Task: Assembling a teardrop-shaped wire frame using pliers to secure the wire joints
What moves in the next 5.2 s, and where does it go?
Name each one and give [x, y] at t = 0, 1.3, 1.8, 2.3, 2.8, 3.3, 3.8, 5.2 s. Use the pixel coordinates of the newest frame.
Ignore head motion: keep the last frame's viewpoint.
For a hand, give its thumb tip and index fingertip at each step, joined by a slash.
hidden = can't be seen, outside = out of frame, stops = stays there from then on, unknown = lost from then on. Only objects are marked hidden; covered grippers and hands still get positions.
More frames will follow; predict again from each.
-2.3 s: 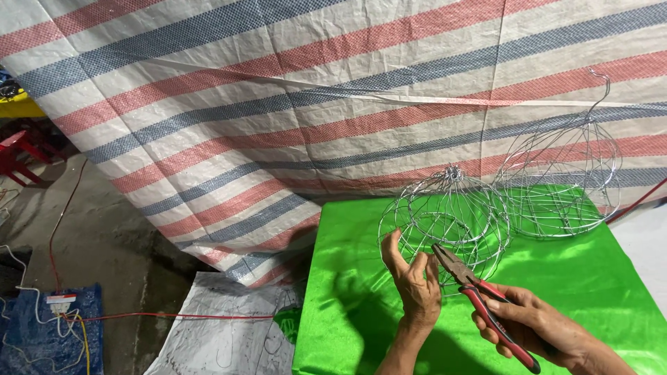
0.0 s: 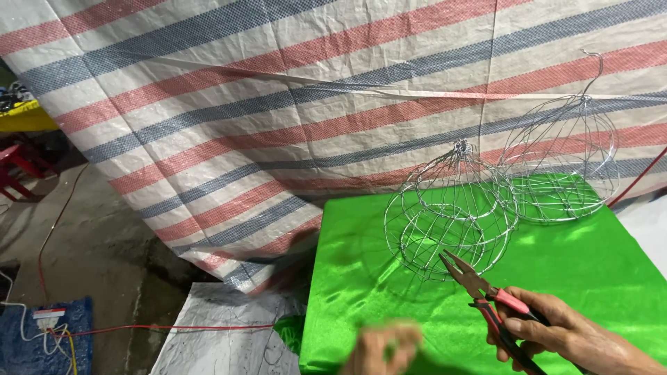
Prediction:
red and black pliers: [492, 304] [450, 263] [443, 253] [448, 253] [460, 273] [512, 297] [504, 288] [491, 272]
left hand: [405, 349]/[422, 341] [424, 238]/[413, 206] [423, 239]/[413, 211] [427, 235]/[414, 211] [420, 240]/[402, 204] [421, 235]/[400, 216] [448, 232]/[446, 227] [453, 233]/[452, 233]
right hand: [508, 325]/[484, 314] [453, 270]/[439, 269] [445, 260]/[433, 254] [450, 260]/[438, 256] [466, 285]/[451, 276] [520, 313]/[505, 312] [512, 303]/[496, 296] [504, 282]/[483, 272]

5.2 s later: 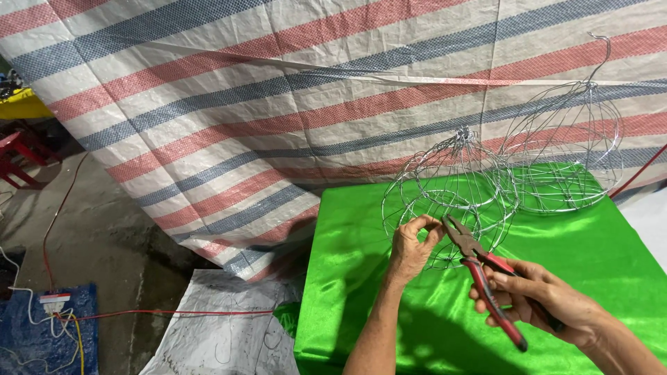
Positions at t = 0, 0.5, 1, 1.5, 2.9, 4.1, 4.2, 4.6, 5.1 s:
red and black pliers: [483, 269] [471, 264] [468, 263] [520, 277] [545, 271] [569, 293] [566, 313] [545, 310] [542, 305]
teardrop-shaped wire frame: [451, 201] [451, 201] [450, 205] [449, 203] [435, 186] [450, 222] stops
left hand: [445, 228]/[444, 228] [438, 226]/[439, 230] [432, 226]/[442, 231] [417, 224]/[421, 215] [389, 162]/[391, 181] [425, 291]/[427, 289] [440, 299]/[440, 292] [477, 288]/[463, 274] [479, 286]/[478, 282]
right hand: [495, 280]/[475, 268] [478, 273]/[463, 263] [477, 275]/[462, 265] [532, 296]/[510, 280] [546, 282]/[535, 273] [569, 314]/[559, 301] [572, 336]/[560, 320] [557, 332]/[564, 332] [558, 333]/[557, 319]

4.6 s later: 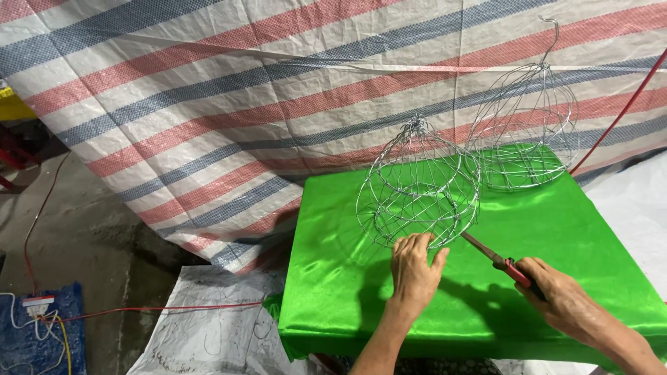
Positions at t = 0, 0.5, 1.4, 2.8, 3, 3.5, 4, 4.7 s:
red and black pliers: [508, 269] [504, 264] [498, 265] [497, 271] [504, 279] [474, 290] [461, 288] [457, 289]
left hand: [446, 250]/[434, 239] [448, 249]/[448, 246] [446, 249]/[447, 250] [447, 247]/[444, 252] [447, 250]/[441, 235] [426, 246]/[423, 247] [421, 246]/[420, 252] [416, 247]/[419, 257]
right hand: [518, 287]/[524, 287] [518, 287]/[517, 274] [512, 285]/[509, 274] [519, 293]/[503, 266] [513, 302]/[498, 296] [481, 306]/[467, 311] [469, 306]/[454, 305] [459, 300]/[447, 299]

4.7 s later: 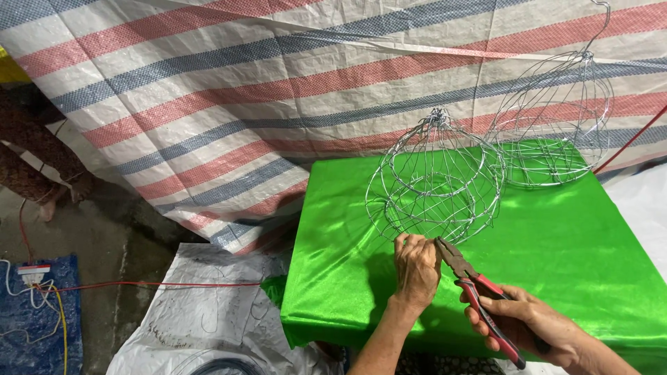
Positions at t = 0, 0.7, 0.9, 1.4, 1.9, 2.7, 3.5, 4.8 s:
red and black pliers: [477, 291] [485, 292] [485, 294] [512, 292] [495, 272] [477, 269] [476, 266] [472, 269]
teardrop-shaped wire frame: [435, 181] [443, 181] [441, 175] [424, 139] [455, 168] [457, 173] [455, 173] [453, 169]
left hand: [434, 244]/[436, 254] [399, 220]/[399, 222] [395, 211]/[398, 219] [386, 187]/[392, 196] [435, 215]/[441, 221] [429, 230]/[428, 235] [435, 230]/[427, 239] [425, 232]/[428, 233]
right hand: [479, 302]/[465, 299] [498, 306]/[477, 303] [498, 310]/[476, 309] [532, 311]/[506, 310] [504, 288]/[481, 279] [495, 285]/[473, 272] [492, 273]/[471, 269] [482, 271]/[461, 269]

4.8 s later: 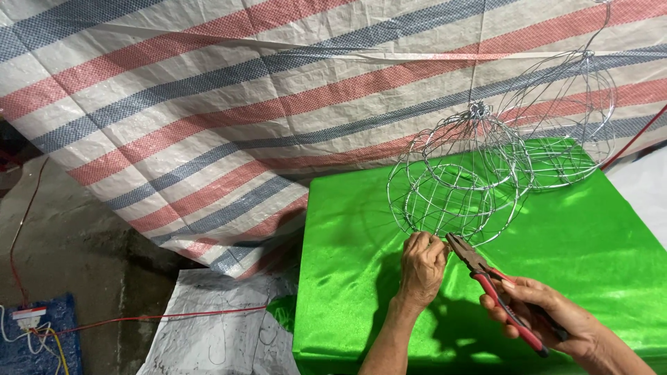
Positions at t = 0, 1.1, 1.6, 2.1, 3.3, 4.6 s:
red and black pliers: [492, 284] [477, 268] [468, 266] [472, 267] [455, 255] [448, 262]
left hand: [438, 247]/[441, 248] [431, 231]/[431, 230] [431, 232]/[427, 227] [431, 232]/[432, 236] [416, 221]/[420, 227] [414, 227]/[422, 236]
right hand: [503, 287]/[480, 285] [491, 274]/[465, 264] [482, 275]/[456, 265] [481, 271]/[459, 267] [466, 263]/[448, 255] [457, 265]/[437, 256]

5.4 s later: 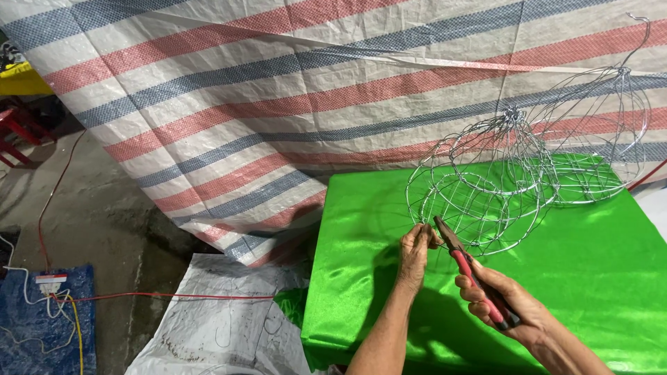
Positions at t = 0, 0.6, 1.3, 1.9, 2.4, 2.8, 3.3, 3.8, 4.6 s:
red and black pliers: [466, 266] [487, 295] [516, 263] [508, 257] [505, 257] [499, 258] [502, 257] [514, 266] [522, 256]
left hand: [429, 224]/[438, 238] [425, 227]/[434, 223] [474, 216]/[471, 205] [479, 211]/[477, 212] [482, 210]/[478, 213] [483, 220]/[478, 216] [489, 223]/[482, 218] [476, 214]/[478, 214] [481, 214]/[477, 216]
right hand: [474, 267]/[459, 262] [495, 307]/[477, 301] [525, 271]/[502, 263] [513, 265]/[495, 263] [508, 264]/[491, 261] [502, 264]/[481, 261] [505, 263]/[485, 260] [521, 275]/[501, 271] [526, 262]/[506, 261]

